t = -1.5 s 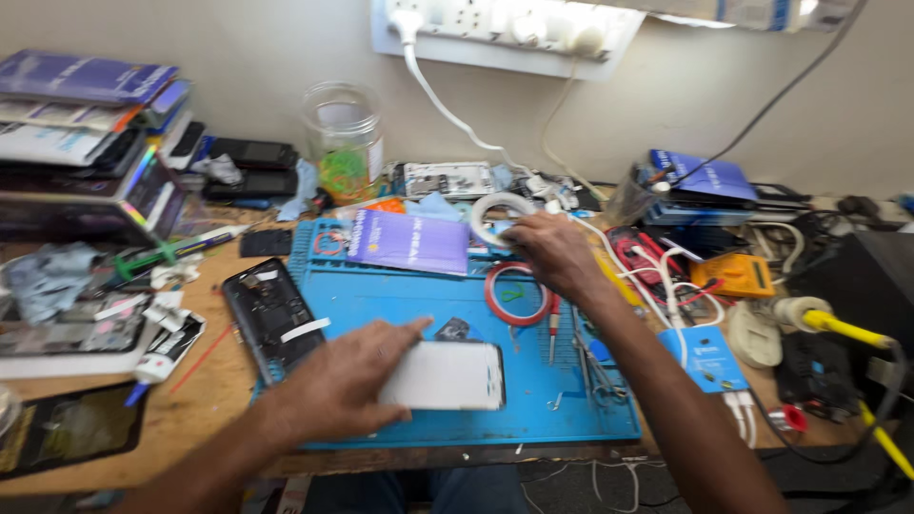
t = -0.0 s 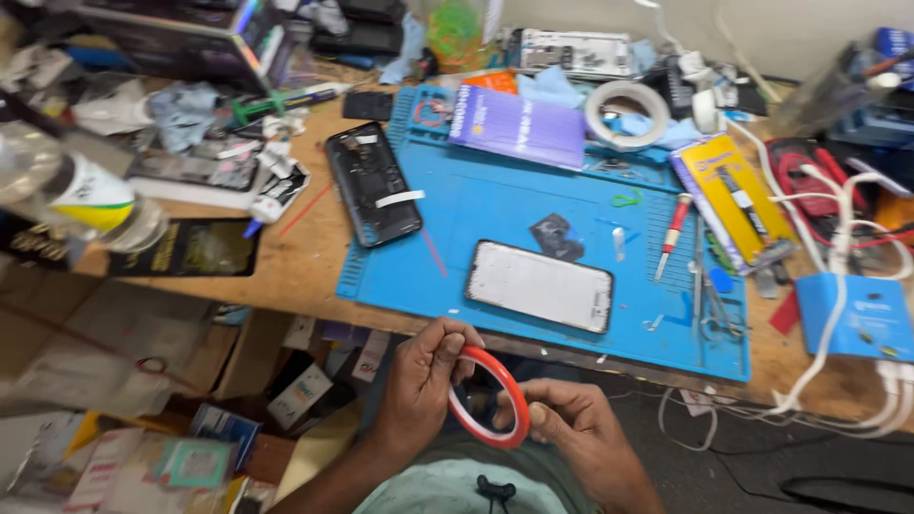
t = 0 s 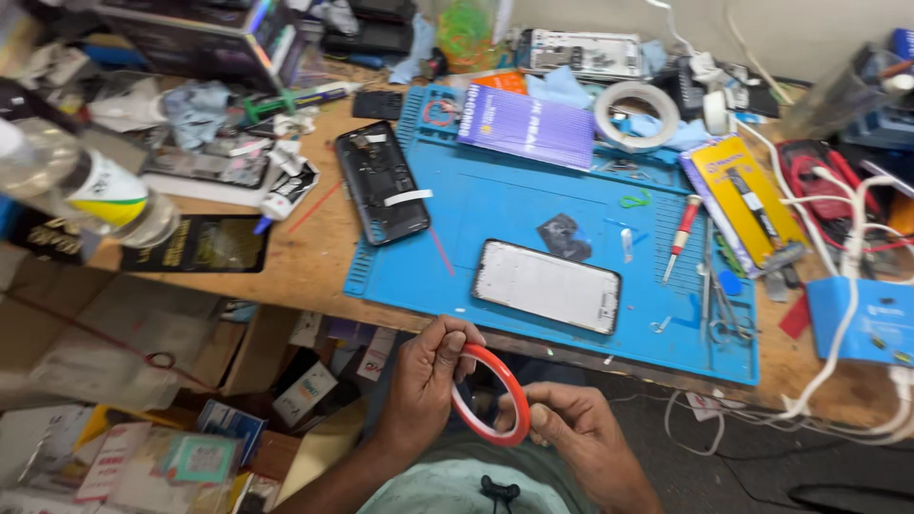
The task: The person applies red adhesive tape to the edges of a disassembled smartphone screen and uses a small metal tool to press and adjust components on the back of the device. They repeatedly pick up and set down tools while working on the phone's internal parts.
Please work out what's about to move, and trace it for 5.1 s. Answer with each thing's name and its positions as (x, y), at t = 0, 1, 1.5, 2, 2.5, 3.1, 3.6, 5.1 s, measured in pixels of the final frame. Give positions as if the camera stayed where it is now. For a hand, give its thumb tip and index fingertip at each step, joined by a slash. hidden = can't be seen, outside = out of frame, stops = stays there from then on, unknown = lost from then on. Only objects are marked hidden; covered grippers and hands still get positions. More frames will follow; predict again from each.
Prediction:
red adhesive tape roll: (490, 397) (443, 379) (455, 374) (460, 355) (456, 349) (469, 350) (474, 360) hidden
left hand: (460, 333)/(478, 347) (399, 335)/(428, 340) (429, 360)/(449, 352) (419, 319)/(434, 327) (412, 310)/(428, 314) (450, 337)/(446, 333) (466, 363)/(464, 350) (474, 262)/(474, 256)
right hand: (526, 409)/(501, 402) (480, 423)/(465, 420) (483, 414)/(469, 405) (494, 390)/(475, 386) (491, 384)/(471, 375) (486, 369)/(493, 346) (492, 371)/(495, 353) (611, 290)/(610, 277)

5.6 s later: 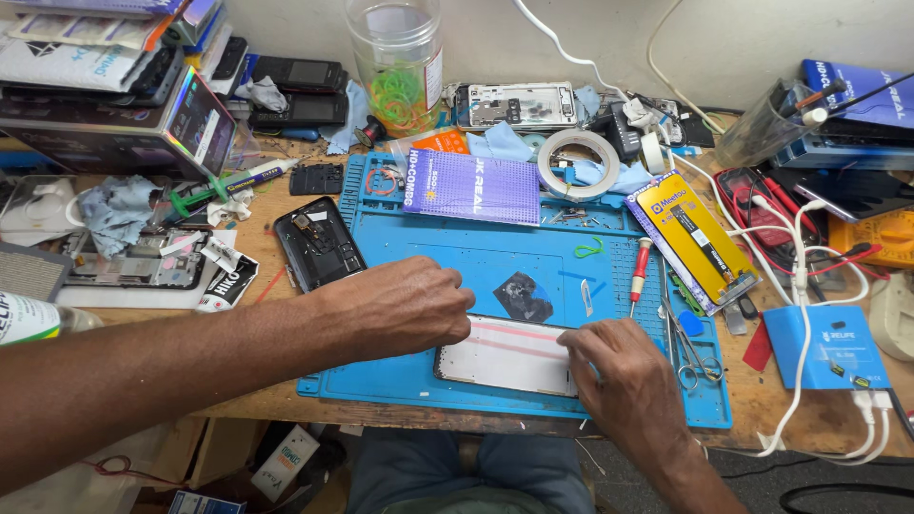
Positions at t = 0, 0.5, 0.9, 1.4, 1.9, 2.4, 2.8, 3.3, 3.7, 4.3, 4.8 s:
left hand: (440, 335)/(425, 326) (442, 329)/(428, 321) (442, 326)/(422, 319) (443, 323)/(435, 316) (446, 327)/(432, 319) (441, 325)/(434, 317) (443, 326)/(433, 318) (438, 331)/(422, 324) (444, 335)/(421, 323) (440, 333)/(444, 322) (455, 320)/(444, 311)
right hand: (575, 353)/(569, 339) (576, 356)/(565, 336) (581, 355)/(565, 333) (592, 360)/(567, 334) (591, 358)/(566, 331) (590, 357)/(563, 329) (592, 359)/(565, 326) (588, 361)/(563, 327) (595, 348)/(575, 329) (699, 333)/(694, 307) (585, 296)/(595, 303)

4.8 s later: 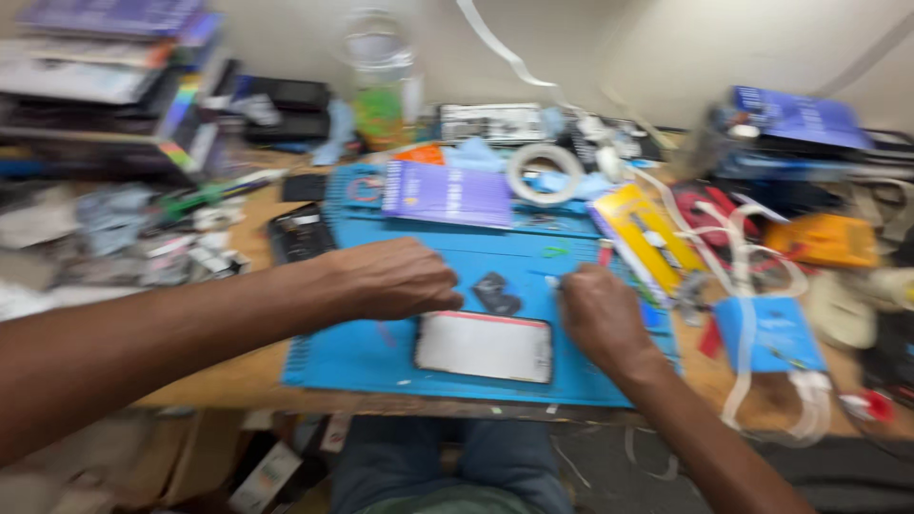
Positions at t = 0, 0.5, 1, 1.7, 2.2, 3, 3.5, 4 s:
small metal scissors: (656, 343) (656, 343) (656, 343) (656, 343) (656, 343) (711, 345) (718, 333) (558, 377)
yellow tool package: (647, 243) (647, 243) (647, 243) (674, 230) (671, 214) (663, 231) stops
left hand: (440, 308)/(430, 300) (440, 292)/(450, 295) (432, 297)/(441, 293) (440, 298)/(455, 298) (439, 299)/(451, 298) (442, 293)/(439, 297) stops
right hand: (559, 289)/(569, 297) (634, 292)/(635, 277) (751, 305)/(761, 276) (674, 287)/(725, 217) (673, 273)/(710, 216) (698, 363)/(706, 319) (699, 345)/(725, 316) (544, 415)/(561, 361)

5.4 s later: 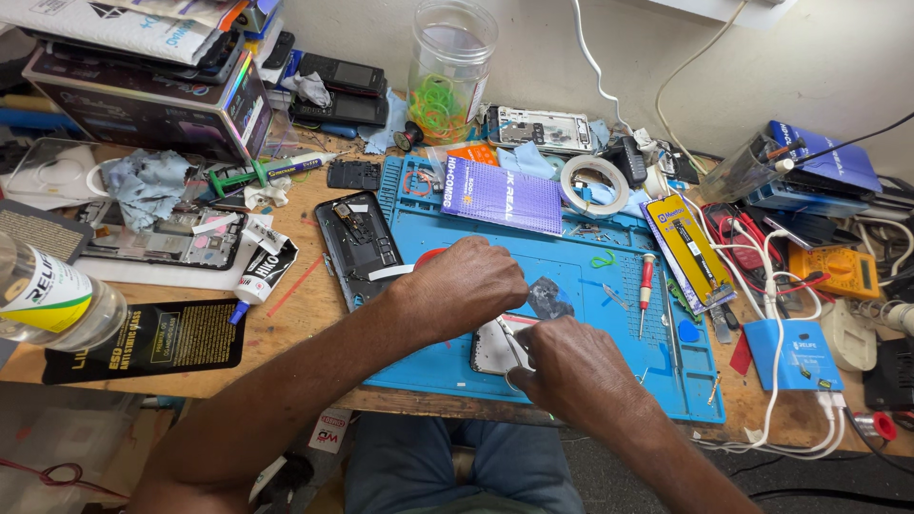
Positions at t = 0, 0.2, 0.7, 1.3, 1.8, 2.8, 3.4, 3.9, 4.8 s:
red adhesive tape roll: (431, 261) (432, 262) (432, 256) (450, 238) (454, 233) (578, 343) hidden hidden hidden
small metal scissors: (517, 351) (516, 351) (513, 347) (507, 330) (571, 351) (763, 414) stops
left hand: (495, 299)/(497, 300) (493, 299)/(495, 300) (497, 292)/(496, 295) (468, 219)/(471, 222) (471, 217)/(472, 220) (585, 352)/(591, 330) (569, 348)/(591, 330) (473, 364)/(492, 348) (467, 362)/(459, 354)
right hand: (515, 381)/(535, 371) (515, 381)/(534, 369) (519, 378)/(530, 367) (506, 362)/(510, 315) (512, 357)/(506, 309) (601, 369)/(607, 340) (595, 339)/(594, 313) (604, 362)/(600, 333) (589, 379)/(576, 375)

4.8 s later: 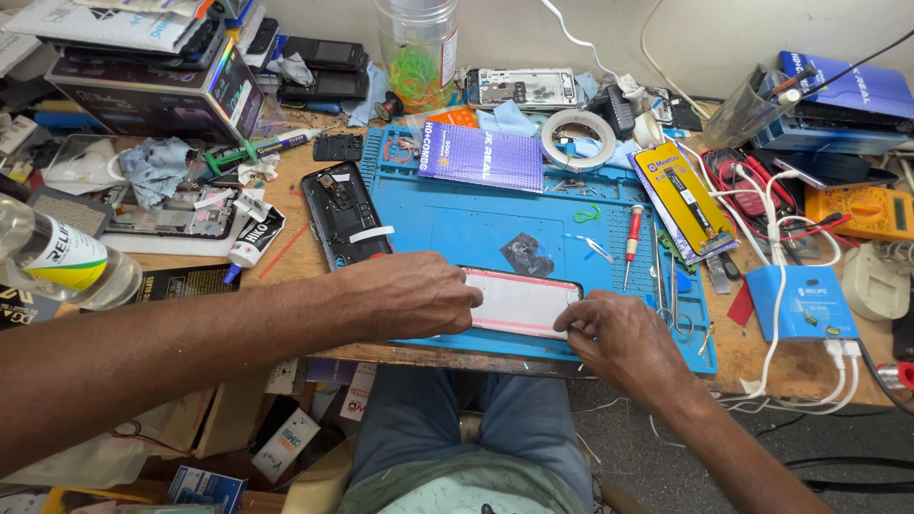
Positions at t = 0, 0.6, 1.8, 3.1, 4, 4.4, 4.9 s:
red adhesive tape roll: hidden (384, 258) (393, 258) hidden (406, 234) stops
small metal scissors: (674, 308) (674, 308) (674, 308) (693, 306) (478, 358) (468, 359) (463, 356)
left hand: (446, 316)/(438, 309) (448, 317)/(437, 311) (448, 321)/(439, 314) (465, 303)/(456, 300) (470, 298)/(458, 289) (469, 300)/(459, 291) (472, 306)/(458, 297)
right hand: (574, 332)/(563, 329) (570, 334)/(560, 328) (598, 335)/(568, 330) (686, 324)/(697, 285) (495, 388)/(491, 336) (485, 391)/(487, 336) (477, 381)/(482, 335)

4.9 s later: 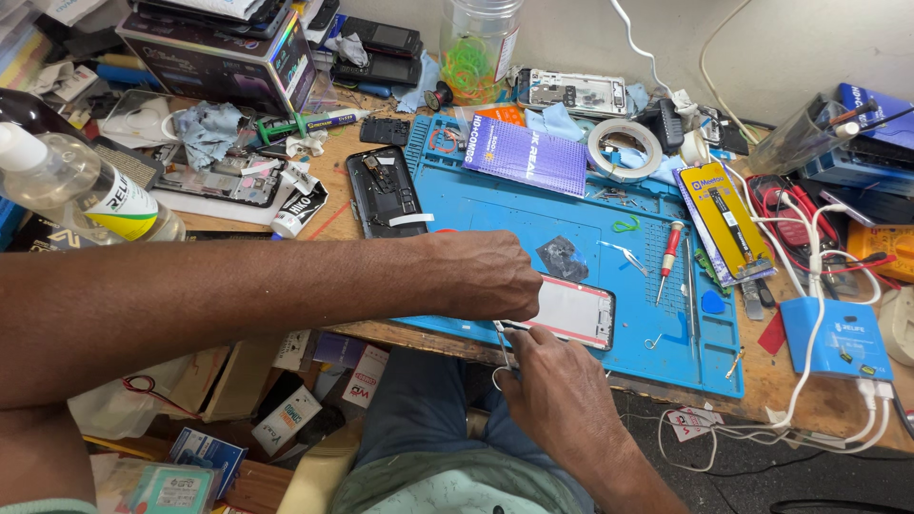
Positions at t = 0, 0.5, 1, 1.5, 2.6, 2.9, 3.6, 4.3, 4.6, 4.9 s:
red adhesive tape roll: (447, 231) (443, 228) (441, 228) hidden (313, 325) (336, 319) (534, 205) (516, 168) stops
small metal scissors: (504, 353) (502, 351) (501, 350) (500, 350) (669, 344) (669, 344) (669, 344) (669, 344) (669, 344) hidden
left hand: (506, 306)/(493, 295) (500, 304)/(491, 292) (500, 300)/(489, 290) (498, 296)/(488, 288) (290, 287)/(301, 272) (315, 272)/(328, 259) (416, 302)/(409, 257) (447, 338)/(440, 261) (473, 340)/(480, 245) (482, 340)/(479, 260)
right hand: (503, 380)/(512, 336) (500, 380)/(508, 337) (499, 380)/(507, 335) (497, 379)/(499, 335) (527, 326)/(486, 295) (517, 323)/(482, 284) (569, 182)/(561, 184) (561, 349)/(561, 261) (686, 297)/(700, 275) (644, 303)/(640, 289)

